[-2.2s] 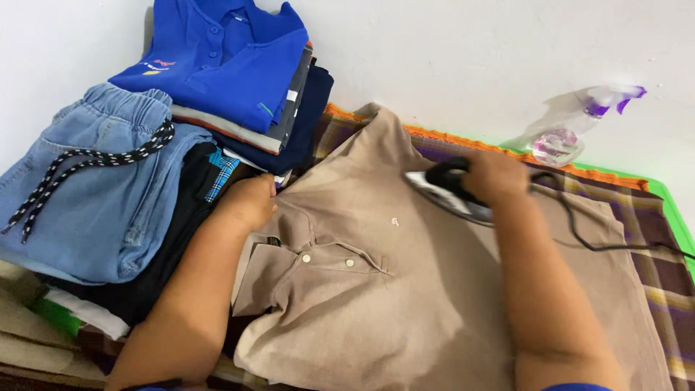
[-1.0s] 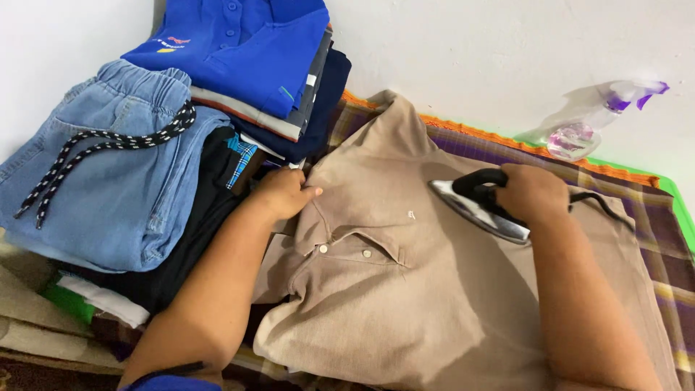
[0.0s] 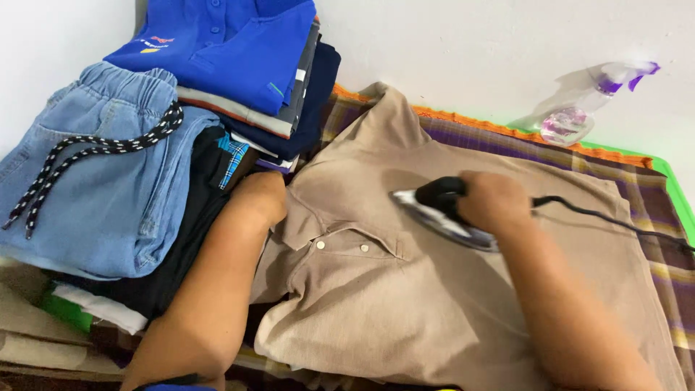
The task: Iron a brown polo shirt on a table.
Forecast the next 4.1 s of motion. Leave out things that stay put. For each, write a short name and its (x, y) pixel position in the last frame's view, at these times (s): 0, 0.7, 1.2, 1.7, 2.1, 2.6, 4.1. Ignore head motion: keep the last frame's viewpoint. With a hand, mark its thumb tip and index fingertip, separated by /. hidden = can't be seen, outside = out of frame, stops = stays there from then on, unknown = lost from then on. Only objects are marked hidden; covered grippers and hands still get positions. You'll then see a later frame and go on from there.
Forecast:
black and silver clothes iron: (447, 212) (429, 191) (373, 183) (436, 206) (419, 227) (419, 227) (384, 245)
left hand: (274, 197)/(274, 189) (275, 191)/(276, 180) (292, 189)/(279, 180) (321, 236)/(309, 213) (314, 246)/(322, 226) (279, 222)/(294, 219) (271, 227)/(273, 224)
right hand: (466, 196)/(460, 183) (446, 179)/(441, 169) (391, 167)/(384, 156) (456, 190)/(453, 181) (440, 214)/(432, 203) (438, 213)/(433, 204) (404, 231)/(400, 222)

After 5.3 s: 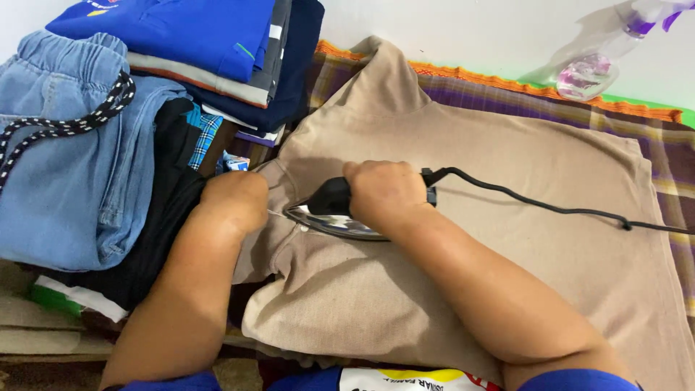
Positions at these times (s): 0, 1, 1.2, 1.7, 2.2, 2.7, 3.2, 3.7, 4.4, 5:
black and silver clothes iron: (345, 211) (403, 173) (488, 148) (477, 221) (600, 168) (575, 189) (487, 244) (599, 188) (559, 194) (494, 256)
left hand: (248, 207)/(249, 204) (332, 197)/(332, 155) (328, 198)/(324, 151) (384, 167)/(381, 126) (374, 164)/(369, 123) (373, 165)/(369, 124) (386, 179)/(390, 139) (385, 172)/(381, 132) (379, 174)/(377, 134) (376, 175)/(376, 134)
right hand: (364, 193)/(358, 183) (429, 153)/(426, 147) (515, 129)/(514, 124) (509, 201)/(503, 194) (625, 157)/(623, 150) (606, 180)/(599, 172) (514, 230)/(513, 220) (622, 174)/(621, 167) (584, 180)/(581, 175) (520, 238)/(515, 225)

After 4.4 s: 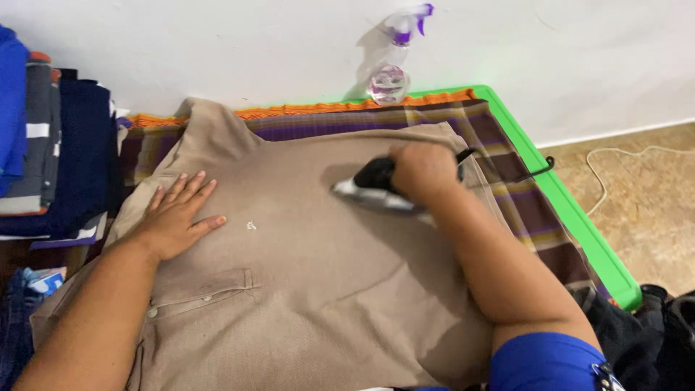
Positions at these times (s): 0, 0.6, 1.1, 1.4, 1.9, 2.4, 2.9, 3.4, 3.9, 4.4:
black and silver clothes iron: (386, 187) (340, 266) (428, 159) (337, 254) (418, 160) (347, 230) (393, 163) (327, 147) (348, 160) (235, 179)
left hand: (223, 221)/(212, 182) (222, 223)/(212, 182) (224, 220)/(211, 181) (222, 221)/(211, 183) (221, 220)/(208, 182) (222, 218)/(210, 180) (218, 218)/(203, 179) (206, 218)/(194, 181) (149, 246)/(123, 204) (123, 235)/(102, 230)
right hand: (396, 168)/(397, 164) (355, 241)/(350, 229) (440, 145)/(441, 137) (357, 229)/(352, 219) (431, 145)/(432, 136) (363, 210)/(358, 201) (402, 148)/(402, 137) (330, 125)/(345, 124) (353, 147)/(354, 129) (240, 158)/(246, 151)

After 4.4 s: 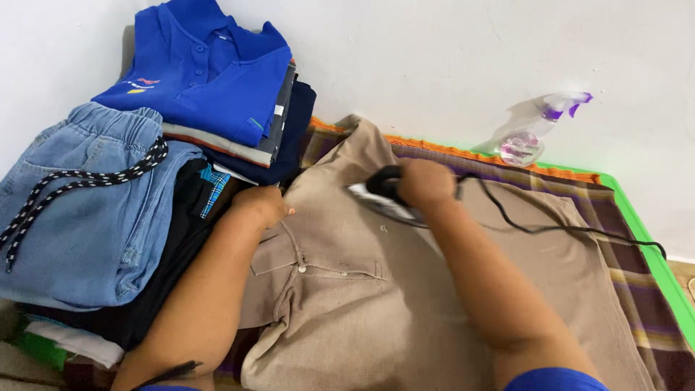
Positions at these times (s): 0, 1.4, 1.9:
black and silver clothes iron: (391, 195) (467, 239) (407, 256)
brown polo shirt: (419, 277) (420, 285) (420, 297)
left hand: (293, 212)/(274, 204) (274, 208)/(272, 208) (271, 208)/(268, 204)
right hand: (404, 180)/(406, 176) (485, 227)/(486, 220) (427, 243)/(423, 236)

